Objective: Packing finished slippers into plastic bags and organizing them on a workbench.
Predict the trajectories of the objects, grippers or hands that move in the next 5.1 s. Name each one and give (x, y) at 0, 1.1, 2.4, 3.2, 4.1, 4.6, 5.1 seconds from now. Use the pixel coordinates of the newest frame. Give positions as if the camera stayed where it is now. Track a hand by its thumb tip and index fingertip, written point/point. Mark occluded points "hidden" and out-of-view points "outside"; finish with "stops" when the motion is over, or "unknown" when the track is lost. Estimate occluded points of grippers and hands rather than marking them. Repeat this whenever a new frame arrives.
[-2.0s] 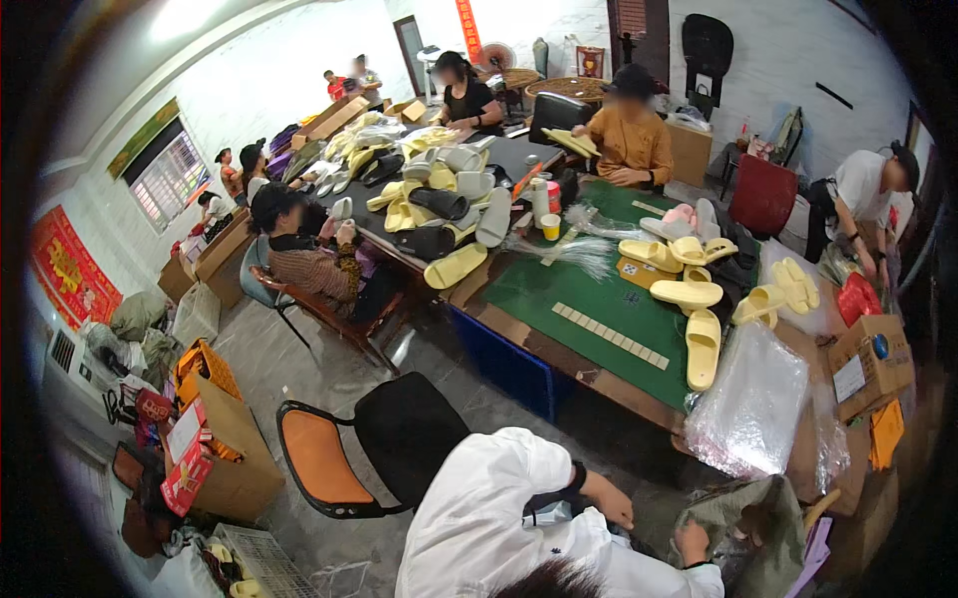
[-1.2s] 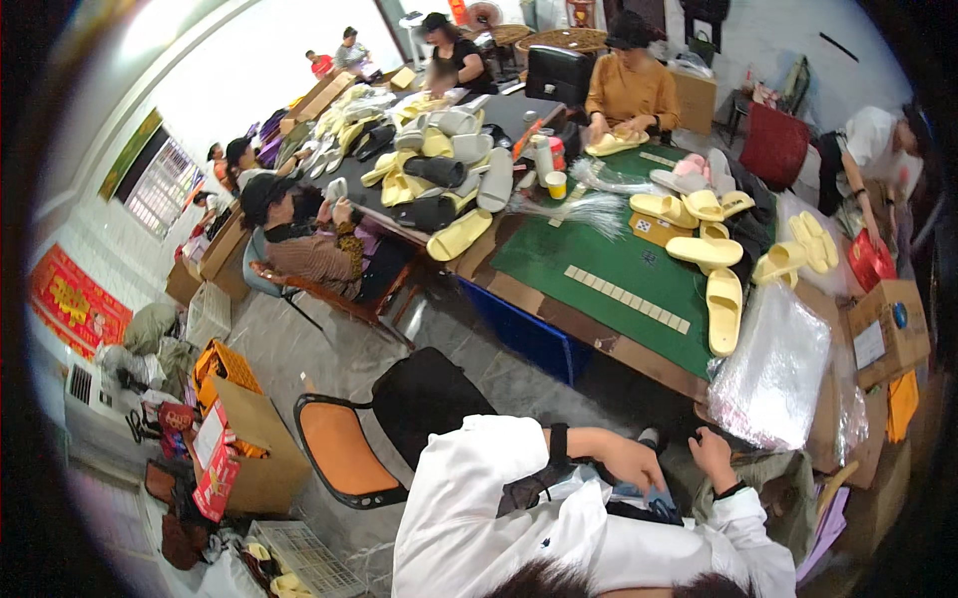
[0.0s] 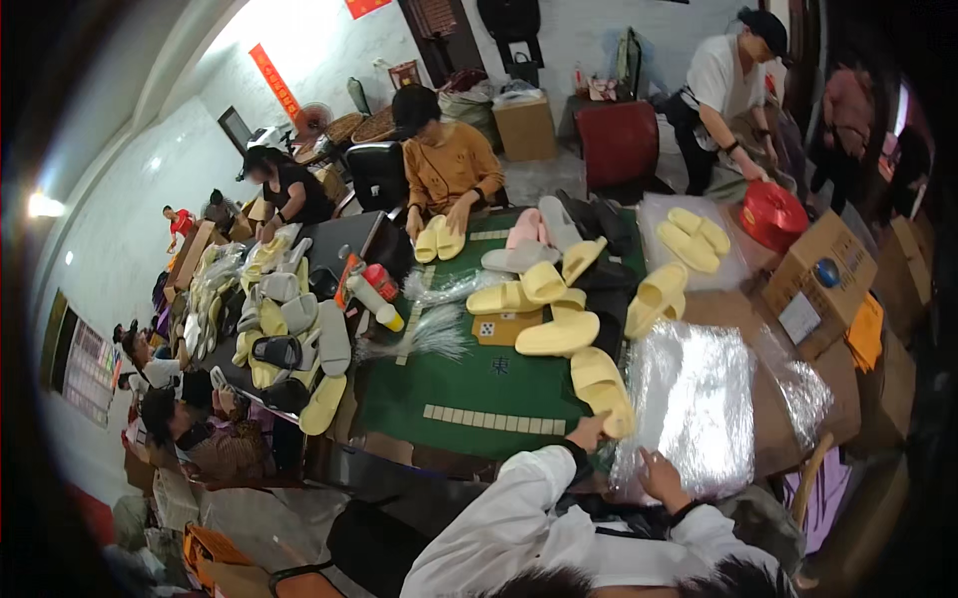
pair of yellow slippers: (584, 363) (711, 399) (664, 386) (687, 374) (700, 416) (738, 409) (748, 458)
left hand: (616, 419)/(611, 415) (682, 437)/(678, 407) (645, 424)/(634, 412) (647, 413)/(644, 385) (653, 468)/(666, 458) (657, 477)/(669, 461) (668, 462)/(670, 429)
right hand: (642, 472)/(647, 445) (682, 404)/(675, 391) (662, 407)/(655, 391) (702, 402)/(720, 380) (687, 422)/(689, 415) (743, 410)/(742, 400) (750, 450)/(741, 448)

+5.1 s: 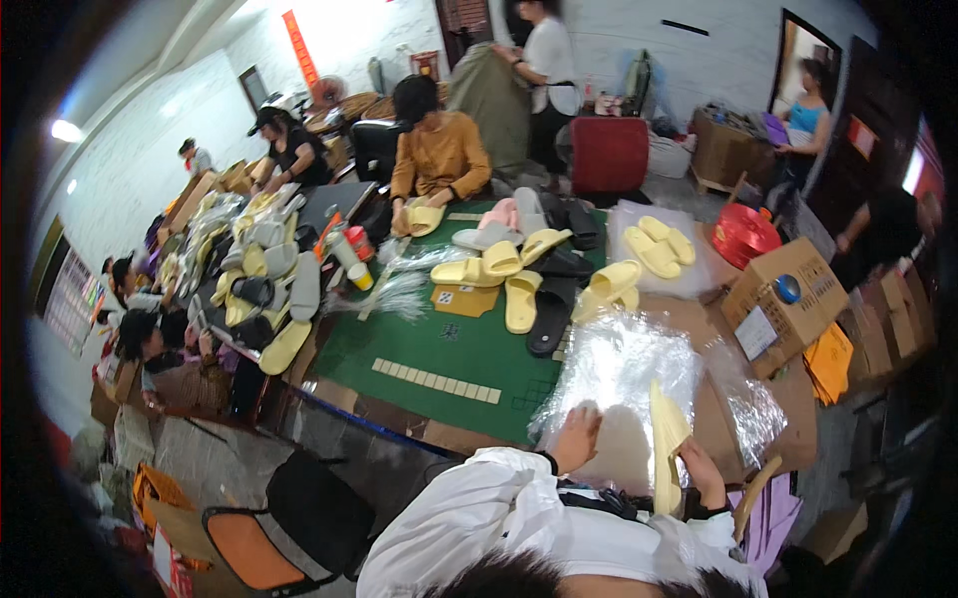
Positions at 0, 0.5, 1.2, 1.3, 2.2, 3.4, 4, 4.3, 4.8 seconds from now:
pair of yellow slippers: (669, 446) (642, 468) (635, 449) (639, 443) (663, 395) (647, 408) (650, 407) (660, 413) (640, 407)
clear plastic bag: (621, 396) (625, 394) (629, 390) (631, 388) (658, 370) (644, 404) (651, 401) (669, 410) (646, 414)
left hand: (595, 451)/(599, 417) (582, 419)/(591, 407) (595, 405)/(604, 387) (599, 406)/(609, 388) (644, 462)/(670, 453) (642, 467)/(656, 463) (640, 373)/(653, 361) (655, 378)/(669, 367) (643, 426)/(659, 402)
right hand: (681, 447)/(672, 444) (653, 472)/(643, 460) (637, 454)/(642, 450) (642, 450)/(646, 449) (648, 413)/(655, 397) (639, 420)/(643, 401) (684, 423)/(693, 406) (663, 443)/(726, 399) (673, 443)/(673, 430)

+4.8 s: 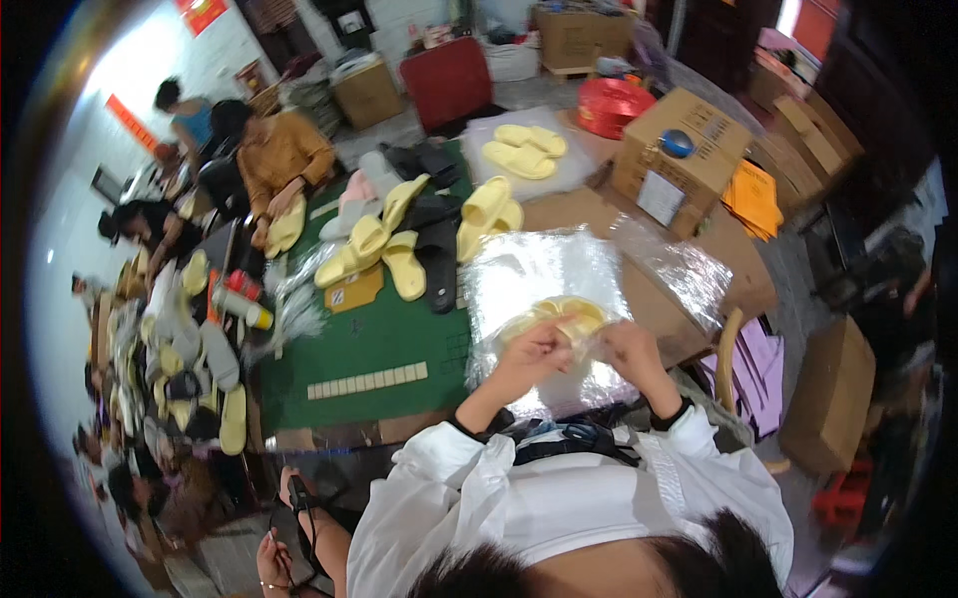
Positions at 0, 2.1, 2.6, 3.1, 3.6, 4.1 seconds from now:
clear plastic bag: (674, 269) (674, 269) (665, 258) (548, 298) (506, 376) (437, 463)
left hand: (562, 350)/(570, 318) (533, 374)/(537, 354) (533, 369)/(533, 358) (543, 313)/(552, 304) (526, 339)/(555, 336) (476, 384)/(474, 387)
right hand: (611, 348)/(603, 336) (679, 317)/(685, 306) (689, 300)/(690, 296) (640, 257)/(642, 244) (619, 304)/(611, 293) (551, 390)/(544, 376)

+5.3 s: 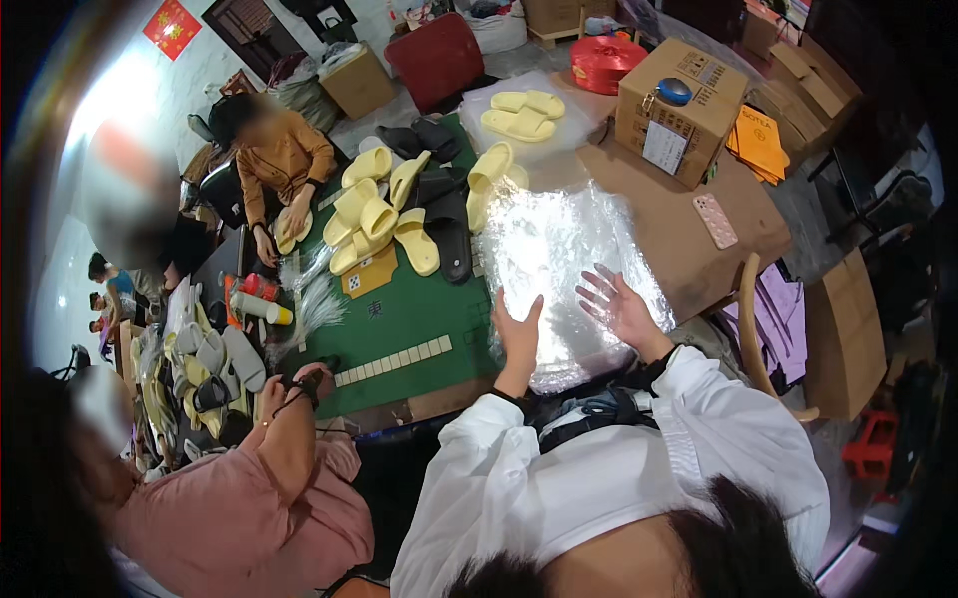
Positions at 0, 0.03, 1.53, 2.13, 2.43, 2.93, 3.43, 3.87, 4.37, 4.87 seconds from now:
stack of clear plastic bags: (569, 289) (569, 289) (567, 282) (564, 277) (558, 275) (564, 277) (564, 275) stops
left hand: (541, 300)/(509, 289) (543, 298)/(512, 294) (546, 329)/(546, 316) (548, 335)/(531, 323) (544, 344)/(526, 314) (539, 342)/(498, 313) (538, 328)/(510, 313) (527, 333)/(498, 308) (537, 330)/(500, 308) (545, 330)/(503, 313)
right hand: (622, 272)/(594, 268) (625, 271)/(598, 267) (648, 281)/(653, 287) (638, 291)/(649, 287) (622, 303)/(639, 293) (617, 303)/(647, 294) (606, 303)/(617, 288) (605, 308)/(628, 295) (619, 309)/(633, 296) (627, 300)/(648, 281)

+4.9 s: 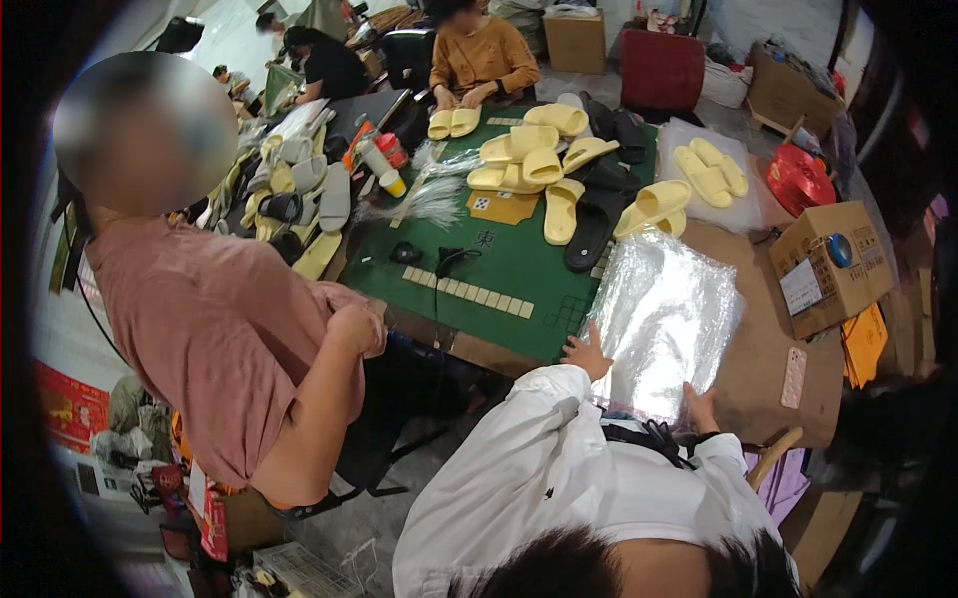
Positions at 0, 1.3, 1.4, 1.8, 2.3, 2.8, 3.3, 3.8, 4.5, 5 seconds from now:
pair of black slippers: (597, 214) (597, 214) (597, 214) (597, 214) (593, 215) (606, 191) (614, 151) (685, 241) (674, 317) (697, 325)
left hand: (610, 361)/(589, 321) (616, 362)/(596, 322) (614, 359)/(594, 324) (610, 350)/(586, 326) (572, 273)/(561, 276) (583, 220)/(584, 220) (593, 210)/(587, 185) (674, 321)/(654, 274) (633, 393)/(639, 366) (622, 411)/(642, 393)
right hand: (686, 386)/(711, 384) (691, 386)/(717, 386) (689, 384)/(714, 385) (678, 375)/(698, 354) (613, 398)/(618, 374) (611, 405)/(620, 378) (605, 399)/(611, 382) (609, 402)/(613, 387) (683, 365)/(688, 359) (709, 362)/(717, 359)

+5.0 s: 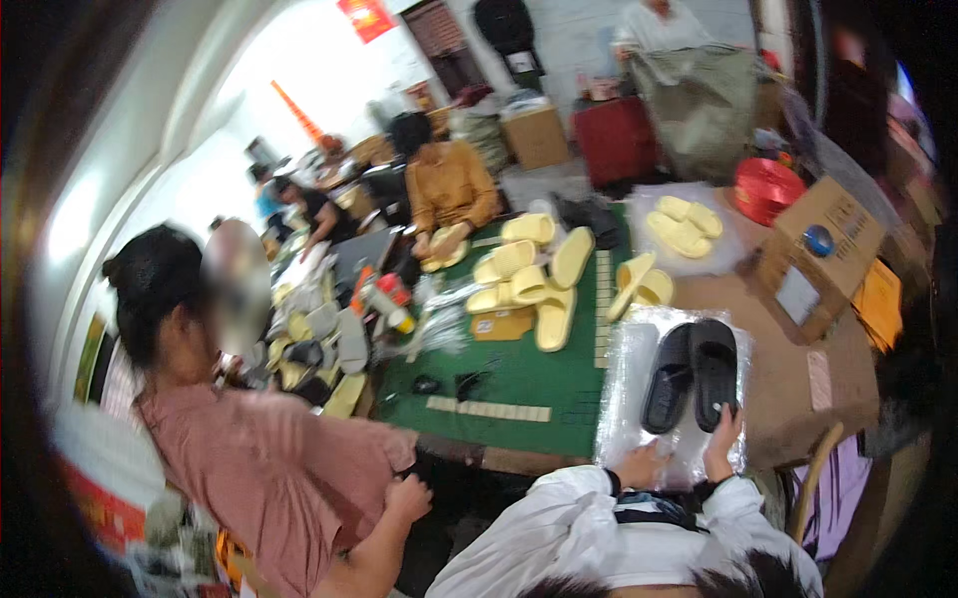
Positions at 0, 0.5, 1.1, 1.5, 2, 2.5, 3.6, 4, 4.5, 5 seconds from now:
pair of black slippers: (692, 375) (683, 370) (685, 365) (685, 368) (716, 378) (684, 464) (710, 425) (694, 416) (700, 385) (691, 399)
clear plastic bag: hidden hidden hidden (651, 386) (647, 384) (650, 384) (663, 389) (656, 375) (651, 370) (669, 363)
left hand: (650, 477)/(665, 454) (640, 476)/(660, 451) (630, 482)/(635, 473) (629, 484)/(638, 474) (634, 464)/(640, 450) (640, 426)/(649, 407) (663, 437)/(695, 400) (676, 440)/(705, 405) (686, 430)/(708, 407) (644, 425)/(649, 384)
right hand: (717, 402)/(725, 394) (697, 412)/(715, 400) (666, 377)/(667, 368) (665, 368)/(674, 366) (709, 391)/(717, 370) (695, 458)/(685, 454) (716, 445)/(713, 435) (698, 420)/(701, 401) (698, 402)/(719, 379) (690, 400)/(699, 398)

